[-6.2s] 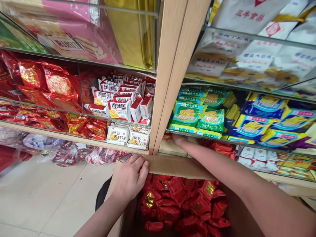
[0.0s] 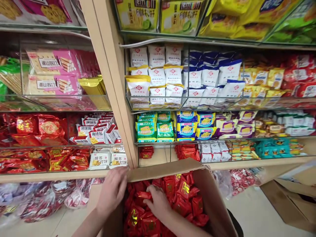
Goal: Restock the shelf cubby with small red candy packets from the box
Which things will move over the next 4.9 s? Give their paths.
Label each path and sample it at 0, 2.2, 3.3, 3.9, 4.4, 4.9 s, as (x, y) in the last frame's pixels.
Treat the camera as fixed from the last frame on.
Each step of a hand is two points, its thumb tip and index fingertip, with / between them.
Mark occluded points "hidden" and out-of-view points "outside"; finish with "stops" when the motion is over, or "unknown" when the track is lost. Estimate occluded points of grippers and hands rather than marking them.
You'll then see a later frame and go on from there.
small red candy packet: (144, 196) (148, 159) stops
small red candy packet: hidden hidden (161, 205) (171, 214) (168, 216) (181, 200)
left hand: (128, 180)/(131, 174) (130, 173)/(129, 180) (131, 170)/(130, 177) (167, 206)/(168, 210) (159, 206)/(156, 201) (150, 194)/(154, 189)
right hand: (148, 202)/(147, 194) (148, 157)/(149, 156) (163, 213)/(160, 196) (178, 200)/(172, 201) (179, 197)/(171, 206) (175, 204)/(174, 192)

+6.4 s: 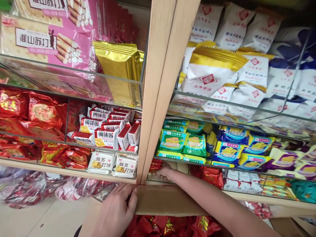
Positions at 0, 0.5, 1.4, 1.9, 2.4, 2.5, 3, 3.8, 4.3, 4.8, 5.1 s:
small red candy packet: hidden hidden outside outside outside outside (188, 207) (156, 170) (154, 172) (156, 173) (157, 174)
left hand: (135, 190)/(136, 195) (134, 191)/(136, 197) (138, 191)/(135, 200) (149, 236)/(154, 221) outside outside (147, 210)/(147, 206) (139, 194)/(136, 202) (138, 194)/(136, 203) (136, 194)/(133, 203) (138, 193)/(134, 200)

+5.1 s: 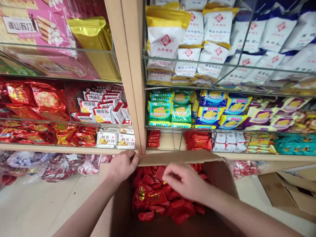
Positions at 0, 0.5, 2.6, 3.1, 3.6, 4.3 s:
small red candy packet: (157, 197) (159, 199) hidden hidden hidden (168, 133)
left hand: (136, 155)/(134, 160) (140, 164)/(143, 159) (140, 154)/(139, 157) (140, 155)/(140, 158) (138, 154)/(137, 156) (140, 153)/(137, 158)
right hand: (164, 176)/(163, 177) (164, 198)/(162, 193) unknown

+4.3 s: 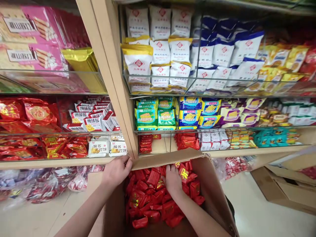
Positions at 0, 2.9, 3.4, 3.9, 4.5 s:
small red candy packet: (170, 170) hidden hidden (157, 138) (157, 138)
left hand: (131, 157)/(129, 163) (128, 157)/(128, 161) (127, 157)/(128, 162) (126, 157)/(126, 162) (135, 173)/(140, 165)

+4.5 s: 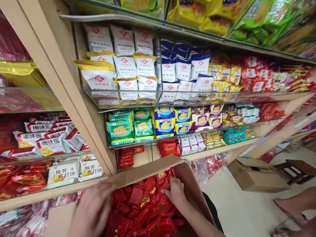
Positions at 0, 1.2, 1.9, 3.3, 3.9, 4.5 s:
small red candy packet: (165, 186) (157, 209) hidden (139, 153) stops
small red candy packet: hidden hidden hidden hidden (161, 211) (150, 213)
left hand: (110, 202)/(116, 190) (135, 210)/(138, 213) (108, 179)/(110, 181) (106, 179)/(108, 183) (108, 178)/(109, 181) (139, 202)/(150, 205)
right hand: (165, 189)/(168, 179) (158, 216)/(156, 203) unknown

